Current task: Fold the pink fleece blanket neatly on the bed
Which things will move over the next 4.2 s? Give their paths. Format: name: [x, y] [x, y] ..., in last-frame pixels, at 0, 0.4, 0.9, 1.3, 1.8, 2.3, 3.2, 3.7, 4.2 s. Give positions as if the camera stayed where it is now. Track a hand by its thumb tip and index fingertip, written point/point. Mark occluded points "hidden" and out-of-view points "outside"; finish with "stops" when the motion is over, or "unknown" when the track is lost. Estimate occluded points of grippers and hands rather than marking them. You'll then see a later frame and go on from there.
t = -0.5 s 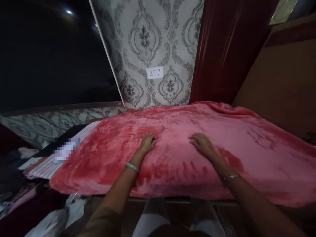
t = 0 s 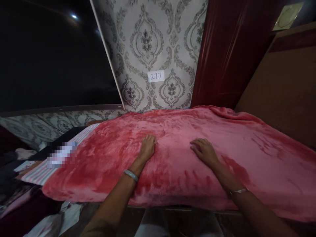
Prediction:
pink fleece blanket: [175, 157] [175, 157] [177, 153] [177, 155] [177, 156] [173, 156] [171, 159] [174, 167] [173, 163]
left hand: [154, 142]/[156, 144] [153, 141]/[155, 143] [157, 145]/[157, 145] [132, 147]/[135, 145] [128, 140]/[130, 142] [126, 144]/[128, 145] [106, 141]/[110, 143] [90, 133]/[91, 137] [157, 144]/[157, 138]
right hand: [192, 146]/[191, 144] [166, 144]/[165, 136] [164, 143]/[164, 146] [163, 144]/[165, 147] [165, 144]/[165, 146] [167, 144]/[167, 145] [166, 146]/[166, 147] [170, 140]/[169, 141] [162, 143]/[162, 144]

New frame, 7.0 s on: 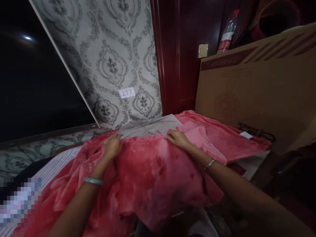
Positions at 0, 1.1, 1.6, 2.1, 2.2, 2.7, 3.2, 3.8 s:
pink fleece blanket: [146, 171] [148, 167] [148, 167] [150, 169] [148, 168] [148, 168] [154, 171] [153, 171]
right hand: [165, 138]/[168, 140] [216, 148]/[218, 148] [224, 132]/[222, 129] [210, 146]/[207, 138] [212, 148]/[209, 136] [210, 148]/[203, 141] [235, 126]/[229, 127] [213, 135]/[211, 133]

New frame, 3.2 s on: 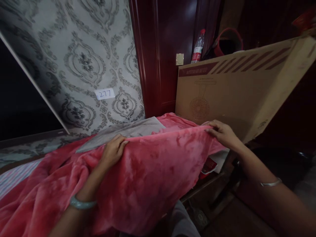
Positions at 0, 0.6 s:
left hand: [126, 141]/[126, 145] [135, 141]/[135, 145]
right hand: [205, 128]/[201, 129] [190, 136]/[188, 134]

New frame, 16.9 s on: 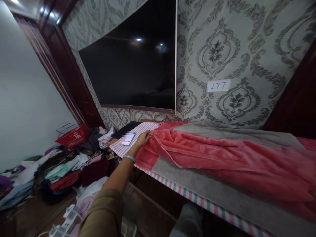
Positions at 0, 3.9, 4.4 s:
pink fleece blanket: [235, 157] [229, 160] [232, 162]
left hand: [152, 136]/[152, 134] [138, 139]/[137, 142] [136, 140]/[135, 138]

